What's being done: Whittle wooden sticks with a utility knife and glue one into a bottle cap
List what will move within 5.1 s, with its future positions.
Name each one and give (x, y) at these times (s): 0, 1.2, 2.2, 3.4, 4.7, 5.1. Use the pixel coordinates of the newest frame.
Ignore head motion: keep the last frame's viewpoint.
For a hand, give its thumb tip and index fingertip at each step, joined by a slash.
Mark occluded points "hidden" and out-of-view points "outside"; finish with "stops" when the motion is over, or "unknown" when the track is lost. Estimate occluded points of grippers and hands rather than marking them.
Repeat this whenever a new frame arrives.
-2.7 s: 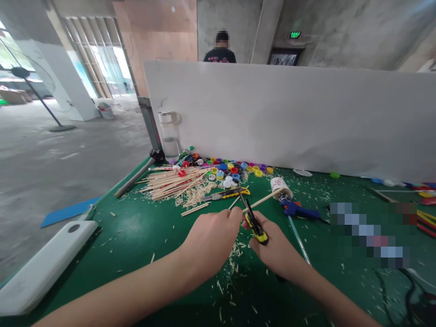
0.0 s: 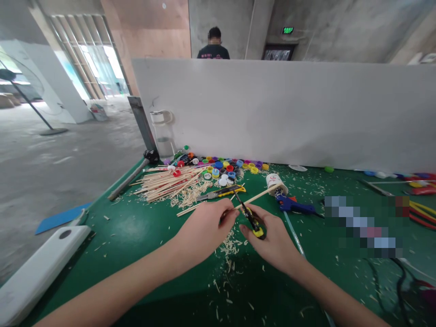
right hand: (242, 225)/(239, 209) (241, 227)/(238, 209) (242, 228)/(236, 212) (243, 230)/(237, 216) (242, 229)/(240, 218) (247, 230)/(245, 225)

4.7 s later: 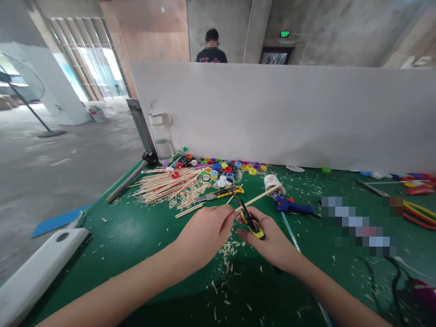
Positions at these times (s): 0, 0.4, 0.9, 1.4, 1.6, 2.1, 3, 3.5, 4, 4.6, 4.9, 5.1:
thin wooden stick: (251, 201) (252, 203) (251, 202) (252, 202) (251, 202) (251, 203) (248, 202) (244, 198) (244, 200) (244, 195) (243, 200) (243, 200)
left hand: (233, 213)/(232, 224) (236, 217)/(233, 229) (237, 214)/(228, 232) (238, 213)/(236, 235) (240, 211)/(238, 236) (243, 213)/(240, 234) (237, 214)/(233, 226) (236, 210)/(230, 224) (236, 210)/(234, 221) (235, 209)/(237, 208) (235, 211)/(238, 203) (235, 211)/(242, 206)
right hand: (239, 229)/(237, 219) (244, 231)/(243, 226) (240, 229)/(238, 222) (244, 231)/(241, 225) (243, 230)/(240, 223) (247, 232)/(245, 227) (246, 228)/(245, 225) (255, 241)/(240, 216) (255, 236)/(248, 215) (257, 248)/(247, 214) (257, 245)/(249, 214) (257, 244)/(249, 214)

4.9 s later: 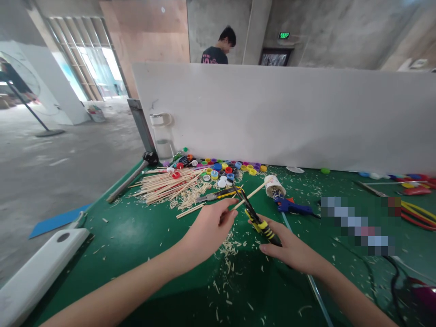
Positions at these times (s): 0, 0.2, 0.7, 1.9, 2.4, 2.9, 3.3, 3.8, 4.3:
left hand: (237, 211)/(240, 203) (237, 211)/(243, 207) (237, 211)/(241, 206) (237, 207)/(237, 223) (239, 208)/(235, 224) (239, 210)/(232, 226) stops

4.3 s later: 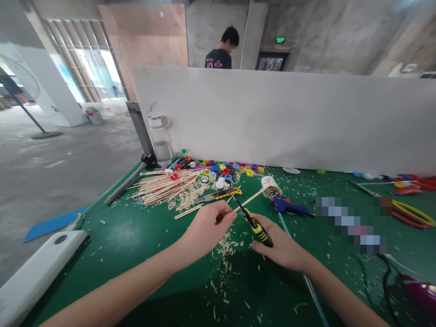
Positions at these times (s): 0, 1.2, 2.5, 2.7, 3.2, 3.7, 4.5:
thin wooden stick: (245, 203) (242, 197) (242, 196) (242, 196) stops
left hand: (235, 212)/(227, 224) (234, 207)/(226, 220) (235, 206)/(237, 211) (234, 206)/(237, 212) (233, 206)/(231, 217) (232, 207)/(227, 217) (229, 204)/(225, 216)

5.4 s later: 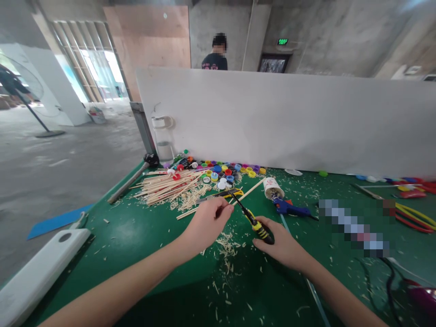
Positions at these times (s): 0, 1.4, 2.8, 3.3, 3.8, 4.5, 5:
left hand: (232, 205)/(225, 219) (234, 208)/(227, 220) (234, 208)/(228, 219) (234, 213)/(230, 223) (236, 214)/(229, 226) (233, 213)/(227, 225) (231, 212)/(229, 221)
right hand: (254, 238)/(252, 220) (259, 239)/(252, 219) (258, 242)/(252, 218) stops

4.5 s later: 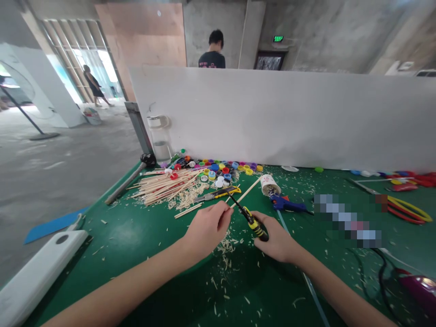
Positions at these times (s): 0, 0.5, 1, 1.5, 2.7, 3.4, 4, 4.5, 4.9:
yellow and black pliers: (253, 223) (253, 223) (254, 223) (253, 223) (257, 212) (296, 182) (295, 180) (289, 181) (295, 185)
thin wooden stick: (240, 198) (242, 198) (241, 199) (240, 197) (230, 209) hidden hidden hidden (201, 209)
left hand: (230, 210)/(224, 222) (228, 210)/(226, 218) (227, 208)/(227, 216) (228, 208)/(226, 217) (229, 211)/(226, 214) (166, 166)/(158, 169) unknown
right hand: (258, 239)/(245, 220) (257, 240)/(246, 214) (256, 240)/(247, 214) (255, 240)/(244, 218) (255, 232)/(248, 215) (291, 192)/(299, 179) (286, 184)/(304, 183) (286, 180)/(297, 176) (280, 228)/(277, 209)

